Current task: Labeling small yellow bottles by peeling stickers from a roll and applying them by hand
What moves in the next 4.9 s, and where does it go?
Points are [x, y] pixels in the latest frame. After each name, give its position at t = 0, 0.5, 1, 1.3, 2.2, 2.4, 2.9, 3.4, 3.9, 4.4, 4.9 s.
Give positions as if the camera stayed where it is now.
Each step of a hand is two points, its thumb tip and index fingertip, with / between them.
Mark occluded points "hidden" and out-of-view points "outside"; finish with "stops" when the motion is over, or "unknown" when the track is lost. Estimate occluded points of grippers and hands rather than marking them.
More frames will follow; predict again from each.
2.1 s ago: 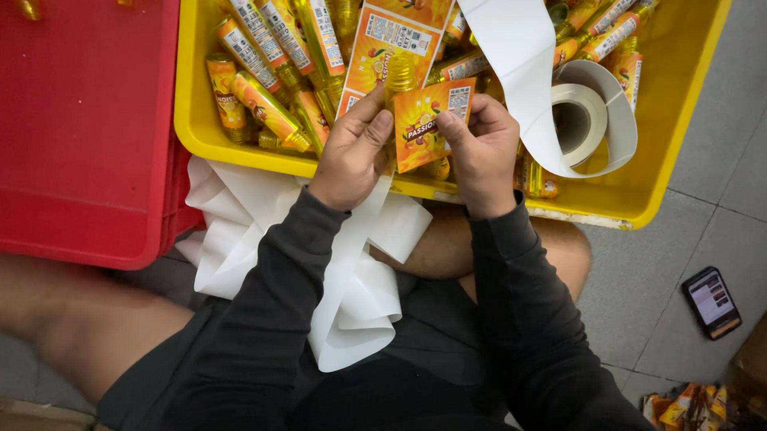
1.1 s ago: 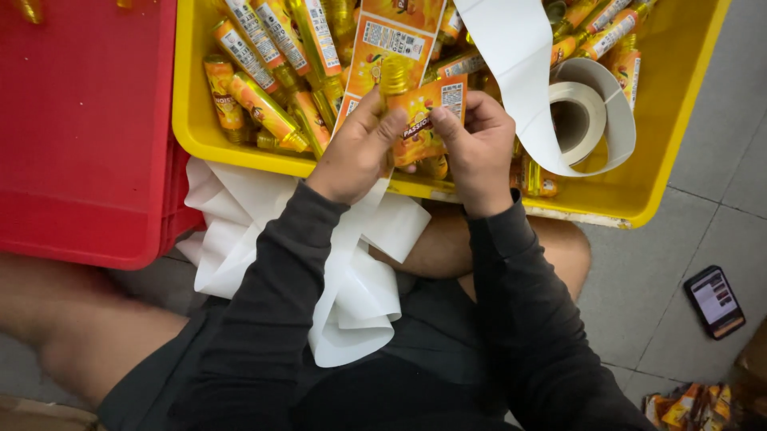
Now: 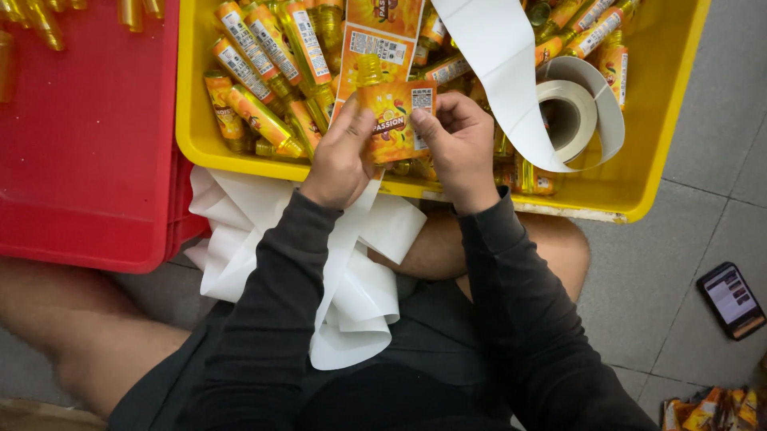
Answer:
small yellow bottle: [374, 105] [391, 104] [396, 109] [399, 109] [398, 112] [401, 110] [408, 110] [415, 120] hidden hidden hidden
orange Passion sticker: [394, 121] [404, 120] [403, 121] [406, 120] [404, 117] [405, 116] [408, 120] [407, 132] hidden hidden hidden
long strip of stickers on white backing: [356, 84] [356, 84] [356, 84] [356, 84] [356, 84] [356, 84] [356, 84] [356, 84] [363, 122] [398, 134] [380, 131]
orange Passion sticker: hidden hidden hidden hidden hidden hidden hidden hidden [359, 137] [402, 116] [379, 115]
orange Passion sticker: [375, 60] [375, 60] [375, 60] [375, 60] [375, 60] [375, 60] [375, 60] [375, 60] [375, 60] [444, 37] [401, 53]
left hand: [366, 109]/[388, 79] [391, 131]/[389, 84] [396, 134]/[399, 94] [399, 134]/[402, 93] [410, 144]/[404, 103] [411, 145]/[404, 102] [401, 145]/[406, 100] [406, 168]/[412, 100] [358, 126]/[335, 85] [364, 169]/[342, 99] [365, 160]/[379, 119]
right hand: [414, 112]/[420, 113] [420, 110]/[425, 115] [420, 112]/[425, 119] [420, 111]/[426, 117] [415, 120]/[422, 120] [413, 121]/[424, 123] [406, 134]/[420, 86] [416, 138]/[416, 103] [509, 75]/[506, 36] [430, 98]/[461, 62] [380, 150]/[381, 141]

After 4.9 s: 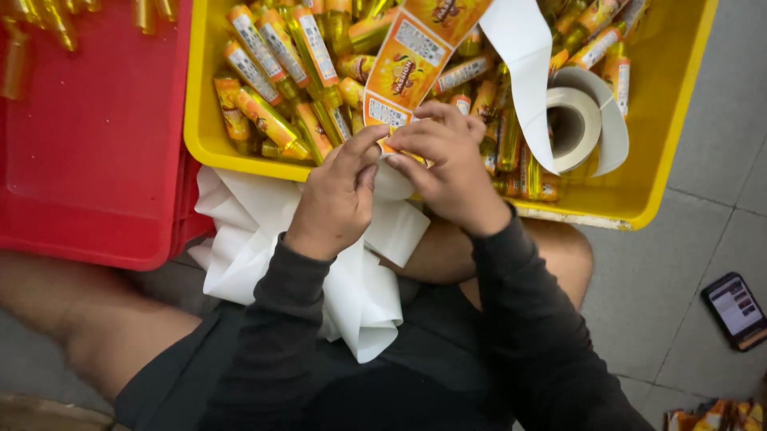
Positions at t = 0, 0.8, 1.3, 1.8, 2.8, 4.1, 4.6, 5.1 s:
long strip of stickers on white backing: [386, 138] [373, 125] [403, 175] stops
orange Passion sticker: [387, 122] [569, 69] [324, 181] outside [280, 47] [407, 110] stops
small yellow bottle: hidden hidden hidden hidden [167, 32] [367, 95] stops
orange Passion sticker: [407, 62] [421, 70] [450, 75] stops
left hand: [372, 166]/[387, 126] [329, 177]/[342, 148] [309, 209]/[310, 174] [31, 60]/[11, 35] [211, 82]/[194, 37] [363, 106]/[375, 66] stops
right hand: [387, 157]/[388, 147] [618, 97]/[606, 79] [344, 187]/[353, 118] outside/[60, 7] [317, 69]/[328, 82] [418, 108]/[414, 100] [411, 112]/[411, 104] [410, 110]/[410, 104]

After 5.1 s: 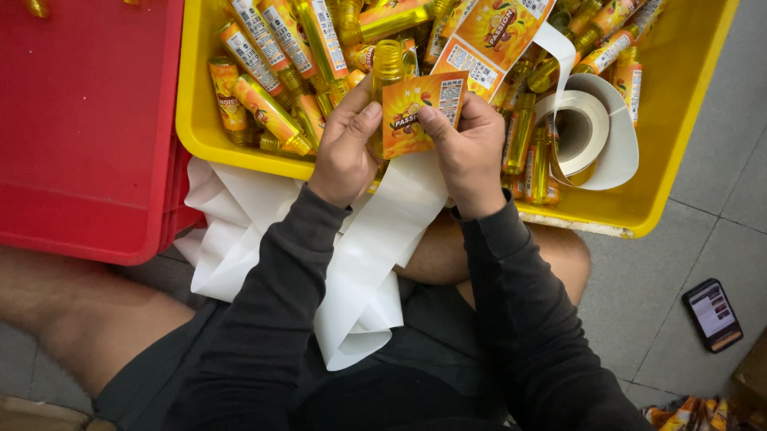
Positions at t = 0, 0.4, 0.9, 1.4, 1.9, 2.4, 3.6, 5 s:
orange Passion sticker: [422, 114] [420, 116] [422, 110] [413, 113] [408, 108] [402, 109] stops
left hand: [379, 113]/[392, 69] [378, 114]/[397, 71] [409, 147]/[404, 77] [407, 135]/[401, 80] [406, 140]/[397, 81] [397, 130]/[389, 86] [378, 90]/[387, 79] [407, 127]/[392, 88]
right hand: [426, 114]/[426, 108] [424, 116]/[424, 104] [458, 96]/[445, 124] [451, 89]/[435, 124] [447, 86]/[429, 117] [438, 89]/[424, 123] [429, 88]/[410, 109] [427, 95]/[418, 129]

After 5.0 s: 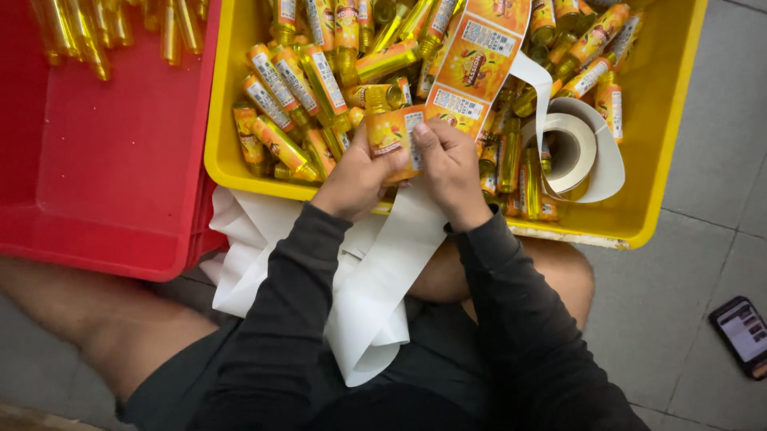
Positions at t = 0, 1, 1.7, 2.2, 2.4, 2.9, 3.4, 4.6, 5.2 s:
orange Passion sticker: [395, 139] [383, 146] [385, 130] [372, 141] [373, 133] [370, 143] [363, 143] [386, 131] [414, 138]
small yellow bottle: [382, 134] [369, 136] [374, 127] [364, 139] [366, 133] [361, 140] [357, 141] [381, 129] [409, 134]
left hand: [407, 153]/[393, 119] [372, 124]/[378, 121] [391, 135]/[381, 110] [364, 120]/[370, 116] [381, 133]/[371, 113] [354, 120]/[365, 124] [369, 129]/[360, 123] [368, 129]/[366, 108] [411, 152]/[416, 124]
right hand: [420, 123]/[414, 154] [394, 152]/[396, 161] [397, 146]/[402, 153] [377, 165]/[387, 167] [381, 156]/[390, 160] [372, 162]/[388, 163] [368, 165]/[385, 164] [410, 132]/[425, 125] [419, 140]/[432, 116]

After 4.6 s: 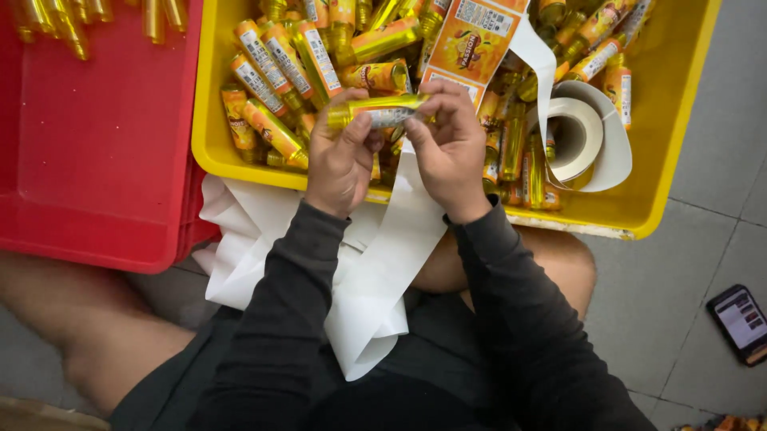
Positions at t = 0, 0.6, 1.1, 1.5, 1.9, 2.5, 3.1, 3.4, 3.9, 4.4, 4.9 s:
long strip of stickers on white backing: [413, 192] [413, 192] [413, 192] [413, 192] [413, 192] [430, 163] [427, 159] [416, 162] [393, 153] [385, 174] [423, 197]
orange Passion sticker: [383, 116] [413, 123] [417, 120] [415, 128] [383, 6] hidden hidden hidden hidden hidden hidden
small yellow bottle: [379, 114] [407, 118] [411, 117] [409, 126] [391, 15] hidden hidden hidden hidden hidden hidden
orange Passion sticker: [451, 93] [451, 93] [451, 93] [451, 93] [451, 93] [450, 108] [451, 103] [442, 96] [411, 102] [407, 156] [363, 223]
left hand: [365, 114]/[362, 92] [410, 138]/[415, 109] [410, 133]/[416, 112] [419, 133]/[416, 115] [391, 81]/[343, 16] [421, 168]/[386, 137] [414, 174]/[411, 135] [403, 178]/[404, 140] [380, 194]/[390, 153] [369, 205]/[381, 169] [293, 314]/[272, 223]
right hand: [409, 116]/[424, 109] [418, 125]/[431, 99] [445, 107]/[441, 89] [456, 98]/[450, 112] [498, 87]/[489, 91] [473, 106]/[507, 90] [511, 202]/[513, 189] [548, 253]/[535, 231] [390, 163]/[391, 138] [399, 158]/[382, 158] [429, 223]/[413, 200]

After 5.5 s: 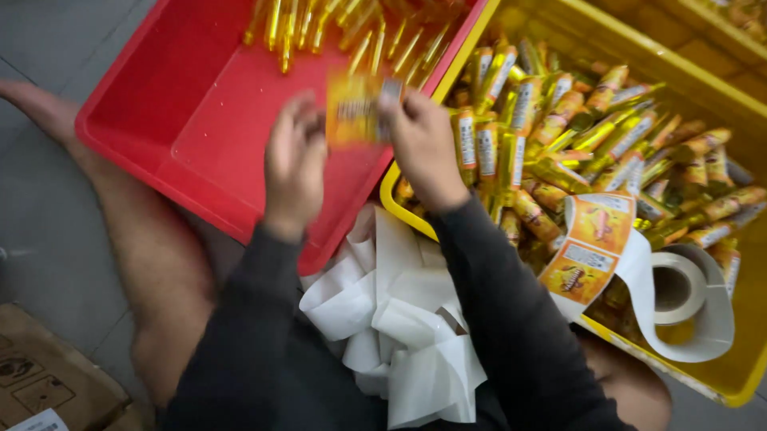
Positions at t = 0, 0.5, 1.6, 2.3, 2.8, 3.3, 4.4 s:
orange Passion sticker: [361, 110] [363, 49] outside [713, 245] [712, 244] [710, 243] [705, 247]
small yellow bottle: hidden hidden [677, 232] [653, 206] [654, 214] [654, 214] [658, 225]
left hand: [328, 140]/[315, 96] [342, 56]/[356, 49] [665, 249]/[663, 213] [647, 212]/[662, 188] [654, 218]/[670, 195] [657, 219]/[673, 196] [651, 217]/[669, 217]
right hand: [373, 99]/[376, 126] [377, 57]/[367, 76] outside [695, 233]/[690, 231] [689, 231]/[687, 235] [683, 230]/[686, 230] [697, 227]/[683, 237]

